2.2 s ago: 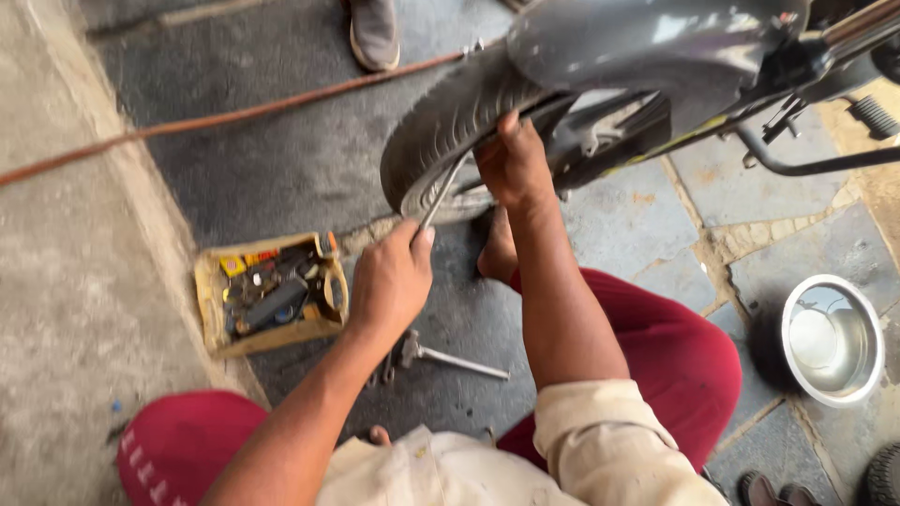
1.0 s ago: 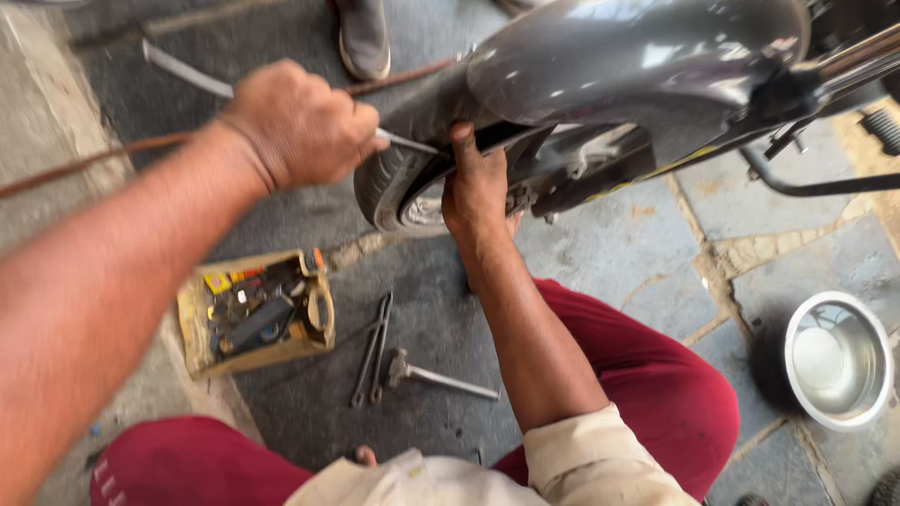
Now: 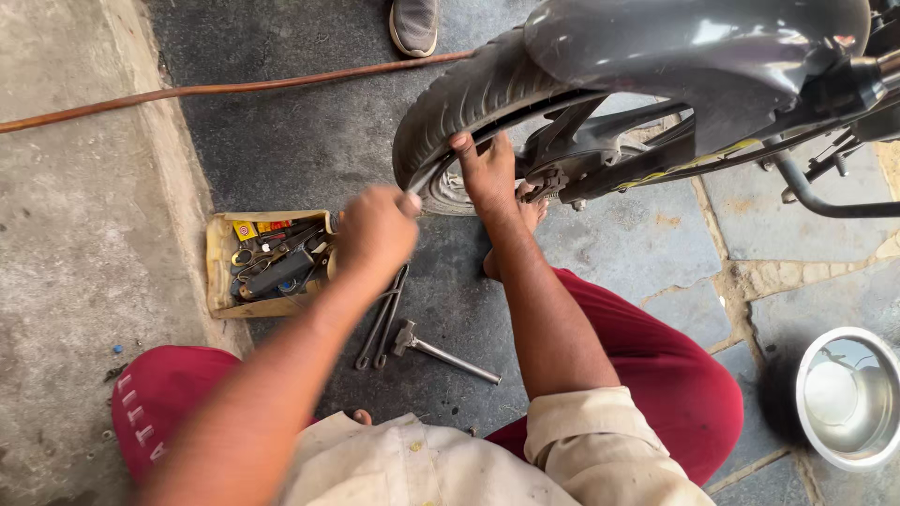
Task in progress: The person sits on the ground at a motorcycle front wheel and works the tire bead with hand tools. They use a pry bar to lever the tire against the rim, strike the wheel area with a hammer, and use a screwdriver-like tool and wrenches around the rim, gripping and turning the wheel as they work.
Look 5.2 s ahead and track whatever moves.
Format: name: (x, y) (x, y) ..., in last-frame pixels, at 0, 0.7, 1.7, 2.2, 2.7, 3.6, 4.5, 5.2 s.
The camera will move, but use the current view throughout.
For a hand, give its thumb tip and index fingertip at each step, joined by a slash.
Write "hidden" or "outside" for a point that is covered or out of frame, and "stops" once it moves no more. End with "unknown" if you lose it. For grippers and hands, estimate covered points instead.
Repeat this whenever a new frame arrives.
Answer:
steel tire lever: (405, 204) (414, 244) (407, 207) (411, 203) (396, 242) (404, 288) (427, 207) (346, 104)
left hand: (418, 197)/(406, 214) (410, 258)/(401, 279) (400, 216)/(390, 227) (418, 205)/(407, 217) (422, 201)/(413, 201) (408, 297)/(402, 299) (432, 208)/(424, 217) (400, 117)/(389, 117)
right hand: (451, 126)/(470, 120) (486, 140)/(497, 148) (528, 119)/(507, 84) (534, 117)/(513, 85) (527, 103)/(516, 74) (430, 189)/(468, 164) (504, 111)/(512, 82) (491, 107)/(512, 85)

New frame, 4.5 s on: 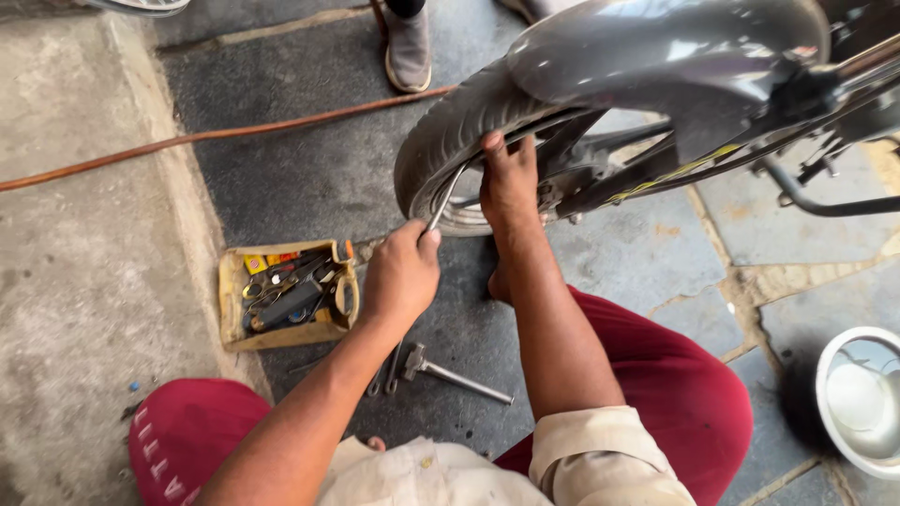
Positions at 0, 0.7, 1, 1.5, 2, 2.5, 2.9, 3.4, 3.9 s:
steel tire lever: (429, 229) (348, 139) (418, 283) (424, 257) (414, 235) (374, 201) (373, 244) (395, 335) (425, 238)
motorcycle front wheel: (541, 148) (542, 143) (541, 147) (538, 151) (540, 144) (548, 153) (553, 177) (539, 152) (542, 148)
left hand: (433, 230)/(426, 240) (399, 148)/(389, 148) (423, 282)/(415, 292) (424, 262)/(421, 269) (414, 239)/(411, 243) (399, 204)/(378, 205) (373, 246)/(369, 241) (396, 340)/(390, 328) (423, 248)/(415, 252)
right hand: (496, 135)/(502, 109) (484, 133)/(502, 112) (500, 146)/(500, 124) (601, 115)/(595, 107) (493, 137)/(480, 111) (498, 161)/(492, 135) (510, 199)/(509, 187) (629, 95)/(597, 71) (513, 131)/(513, 110)

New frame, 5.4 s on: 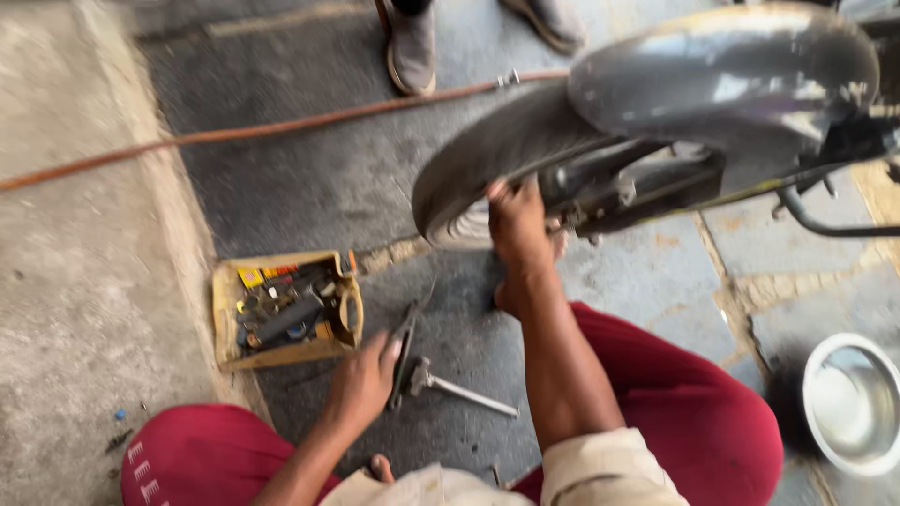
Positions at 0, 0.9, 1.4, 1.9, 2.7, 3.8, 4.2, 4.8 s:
steel tire lever: (398, 337) (429, 257) (452, 197) (444, 211) (441, 215) (424, 220) (458, 279) (546, 398)
motorcycle front wheel: (562, 166) (565, 169) (584, 160) (579, 162) (571, 162) (578, 167) (596, 205) (619, 233)
left hand: (395, 346)/(389, 348) (475, 215)/(427, 148) (496, 180)/(449, 127) (488, 199)/(440, 136) (484, 210)/(435, 135) (477, 205)/(437, 145) (516, 290)/(487, 227) (563, 391)/(584, 351)
right hand: (492, 180)/(500, 158) (568, 159)/(563, 141) (536, 162)/(536, 140) (532, 166)/(559, 138) (520, 192)/(520, 151) (556, 163)/(593, 130) (646, 252)/(639, 215) (631, 317)/(704, 315)

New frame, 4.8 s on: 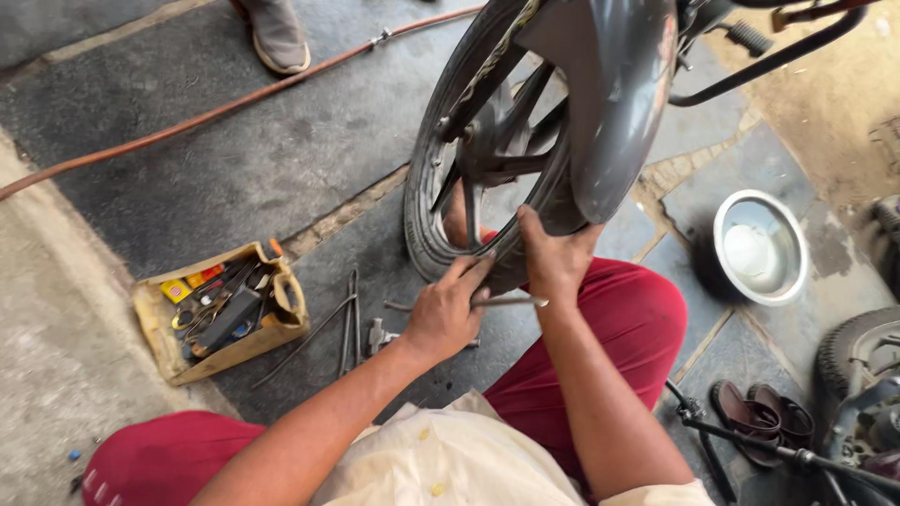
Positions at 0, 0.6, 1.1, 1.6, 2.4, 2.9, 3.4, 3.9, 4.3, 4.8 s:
steel tire lever: (471, 302) (422, 397) (474, 423) (430, 392) (331, 323) (354, 299) (379, 168) (490, 359) (513, 374) (532, 365)
metal-handled hammer: (401, 337) (401, 337) (401, 337) (401, 337) (401, 337) (412, 358) (384, 370) stops
left hand: (484, 292)/(492, 251) (420, 417)/(428, 408) (446, 477)/(451, 475) outside (351, 304)/(379, 302) (362, 315)/(361, 341) (414, 206)/(419, 206) (442, 330)/(466, 300) (147, 216)/(131, 211) (203, 307)/(187, 316)
right hand: (525, 210)/(588, 191) (602, 238)/(614, 213) (592, 301)/(601, 301) (499, 381)/(504, 359) (433, 352)/(439, 343) (397, 347)/(406, 333) (571, 287)/(584, 284) (478, 361)/(489, 348) (510, 378)/(512, 369) (532, 372)/(539, 362)

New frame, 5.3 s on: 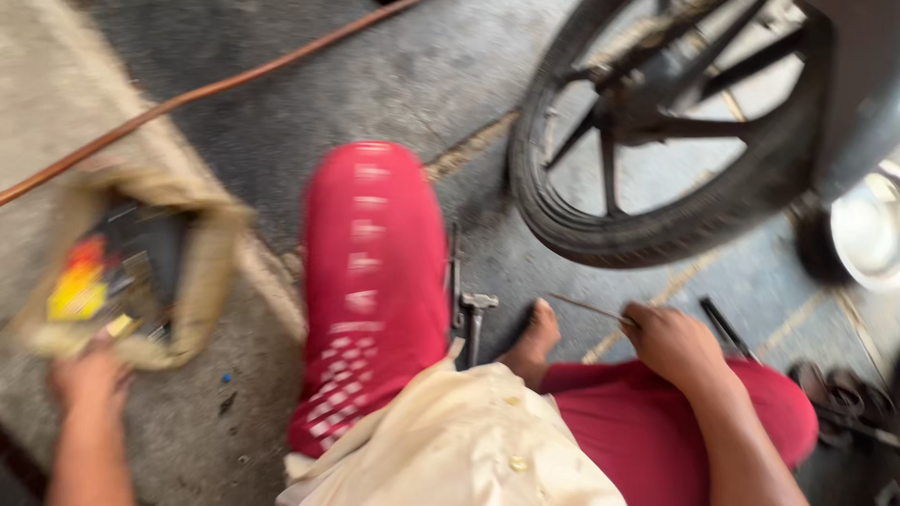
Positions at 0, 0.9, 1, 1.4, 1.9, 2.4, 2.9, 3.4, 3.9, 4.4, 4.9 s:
steel tire lever: (626, 320) (581, 323) (582, 339) (554, 381) (462, 310) (597, 270) (554, 305) (585, 279) (641, 279) (715, 327) (686, 318)
motorcycle front wheel: (654, 112) (654, 112) (654, 112) (654, 112) (654, 112) (654, 112) (666, 87) (666, 87) (668, 77) (676, 82) (674, 84)
left hand: (108, 319)/(93, 318) (367, 108)/(364, 123) (369, 122)/(365, 134) (365, 149)/(357, 145) (373, 149)/(369, 135) (517, 25)/(532, 1) (700, 212)/(724, 206) (698, 209)/(722, 196) (706, 217)/(727, 198) (714, 220)/(721, 194) (712, 207)/(725, 184)
right hand: (625, 325)/(629, 321) (575, 326)/(570, 314) (567, 343)/(564, 337) (553, 381)/(544, 372) (450, 312)/(455, 309) (576, 278)/(625, 277) (536, 304)/(547, 309) (558, 278)/(589, 295) (628, 279)/(659, 286) (693, 304)/(711, 340) (679, 285)/(689, 312)

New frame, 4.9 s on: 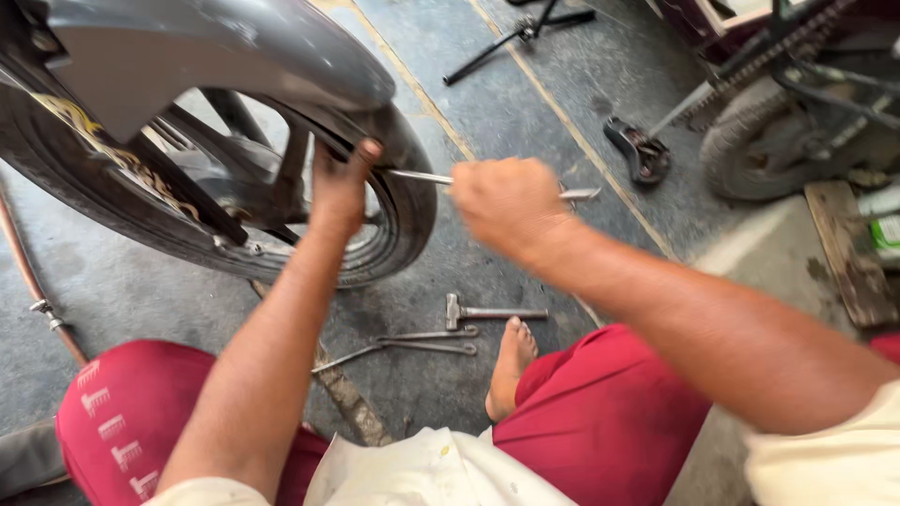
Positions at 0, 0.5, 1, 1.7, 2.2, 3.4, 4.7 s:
steel tire lever: (485, 184) (488, 223) (455, 234) (503, 159) (504, 165) (452, 249) (443, 238)
motorcycle front wheel: (239, 176) (243, 176) (258, 176) (295, 193) (286, 202) (253, 185) (253, 185)
metal-handled hammer: (489, 312) (489, 312) (489, 312) (489, 312) (489, 312) hidden outside
left hand: (374, 143)/(344, 110) (361, 141)/(353, 111) (379, 155)/(358, 126) (369, 172)/(338, 153) (358, 175)/(331, 157) (507, 309)/(491, 293) (489, 290)/(473, 276)
right hand: (454, 186)/(480, 181) (493, 245)/(472, 208) (464, 270)/(449, 228) (518, 170)/(558, 146) (505, 183)/(552, 164) (462, 298)/(469, 305) outside/(677, 482)

